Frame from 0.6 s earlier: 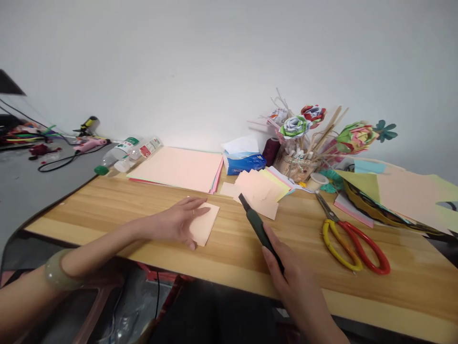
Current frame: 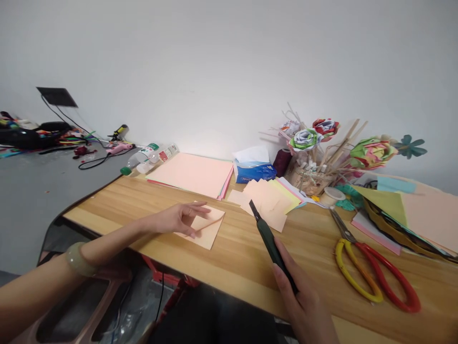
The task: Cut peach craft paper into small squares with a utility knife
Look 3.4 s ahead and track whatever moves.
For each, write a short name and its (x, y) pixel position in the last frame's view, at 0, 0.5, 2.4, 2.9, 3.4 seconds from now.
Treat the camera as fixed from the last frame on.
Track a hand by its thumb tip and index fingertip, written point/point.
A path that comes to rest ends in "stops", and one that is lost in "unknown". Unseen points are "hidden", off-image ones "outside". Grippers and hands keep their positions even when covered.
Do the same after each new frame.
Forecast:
dark green utility knife: (272, 247) (272, 250) hidden (285, 262) hidden
folded peach paper sheet: (203, 229) (203, 229) (219, 219) (216, 228) (215, 227)
cut peach paper piece: (205, 219) (203, 222) (255, 199) stops
left hand: (199, 239)/(203, 229) (194, 251)/(212, 211) (250, 174)/(249, 163) (215, 249)/(221, 224) (216, 248)/(221, 229)

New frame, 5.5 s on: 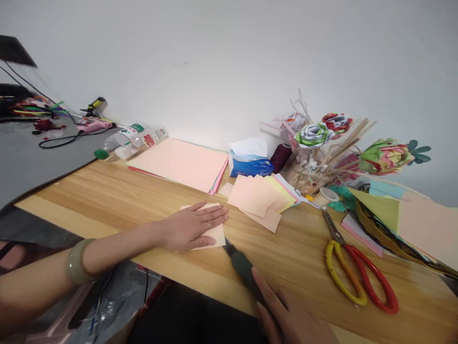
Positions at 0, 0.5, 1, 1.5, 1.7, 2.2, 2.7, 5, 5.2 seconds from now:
dark green utility knife: (248, 275) (247, 267) (245, 257) (242, 246) (241, 241) (238, 235) (236, 225) (337, 257) (337, 257)
stack of peach paper squares: hidden hidden hidden hidden hidden hidden hidden (263, 173) (248, 164)
right hand: (266, 305)/(252, 269) (263, 295)/(250, 263) (258, 280)/(246, 249) (253, 266)/(244, 241) (252, 259)/(243, 237) (249, 252)/(242, 231) (246, 240)/(240, 219) unknown

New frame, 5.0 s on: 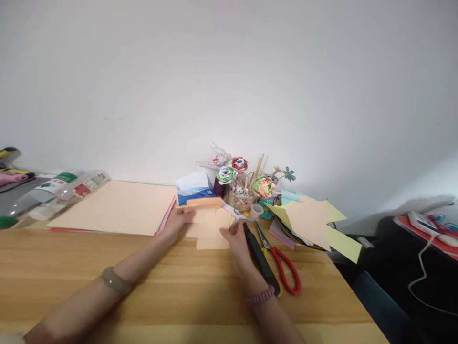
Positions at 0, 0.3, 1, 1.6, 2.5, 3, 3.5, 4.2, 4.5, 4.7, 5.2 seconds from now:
stack of peach paper squares: (200, 204) (186, 200) (182, 211) (190, 217) (156, 236) (156, 248) (128, 241) (90, 231) stops
peach paper square: hidden hidden hidden hidden hidden hidden (173, 244) (158, 313) (158, 300) stops
left hand: (197, 213)/(197, 211) (186, 203)/(185, 204) (182, 222)/(182, 217) (186, 222)/(188, 225) (142, 237)/(136, 242) (148, 250)/(154, 246) unknown

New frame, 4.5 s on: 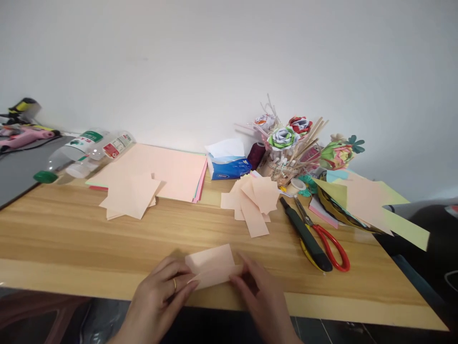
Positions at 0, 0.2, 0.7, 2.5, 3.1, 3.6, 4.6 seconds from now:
left hand: (193, 282)/(200, 284) (193, 272)/(196, 273) (191, 267)/(193, 266) unknown
right hand: (234, 274)/(234, 255) (235, 267)/(240, 245) (232, 264)/(229, 267) (234, 260)/(230, 267) (216, 302)/(215, 275) (222, 303)/(221, 276) (237, 294)/(231, 270)

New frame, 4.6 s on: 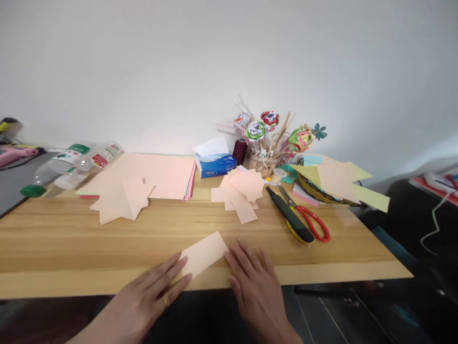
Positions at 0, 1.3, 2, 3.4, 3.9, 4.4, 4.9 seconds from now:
dark green utility knife: (290, 216) (299, 204) (244, 270) (240, 268) (239, 262) (237, 257) (235, 251)
peach paper square: (203, 254) (199, 231) (200, 233) (200, 231) stops
left hand: (161, 291)/(193, 278) (206, 240)/(209, 222) (204, 227)/(207, 214) (207, 233)/(208, 216) (204, 230)/(208, 216) (204, 229)/(206, 215) (204, 229)/(201, 211)
right hand: (233, 272)/(226, 253) (299, 219)/(304, 215) (280, 291)/(242, 267) (272, 290)/(236, 264) (263, 278)/(234, 256) (264, 277)/(232, 251) (261, 271)/(230, 246)

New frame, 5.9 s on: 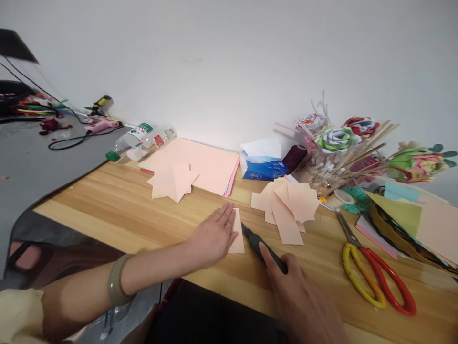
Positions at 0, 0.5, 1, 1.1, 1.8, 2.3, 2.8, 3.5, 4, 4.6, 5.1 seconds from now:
dark green utility knife: (265, 250) (262, 240) (260, 229) (261, 226) (371, 275) (368, 249) (366, 243) (374, 263) stops
peach paper square: (235, 232) (234, 232) (235, 232) (235, 231) (238, 232) (280, 198) hidden hidden hidden hidden hidden
peach paper square: hidden hidden hidden hidden hidden hidden (180, 183) (205, 204) (238, 262) stops
left hand: (237, 233)/(235, 212) (237, 233)/(235, 212) (236, 233)/(235, 212) (236, 232)/(235, 212) (235, 222)/(240, 216) (275, 205)/(271, 191) (185, 200)/(181, 182) (184, 223)/(194, 221) (213, 271)/(219, 274) (218, 252)/(217, 233) (220, 256)/(220, 257)
right hand: (289, 281)/(263, 245) (282, 266)/(260, 236) (277, 250)/(260, 225) (277, 247)/(262, 222) (385, 317)/(390, 281) (382, 264)/(384, 252) (348, 246)/(356, 228) (260, 250)/(256, 225) (258, 282)/(243, 277) (260, 262)/(264, 253) (261, 269)/(255, 263)

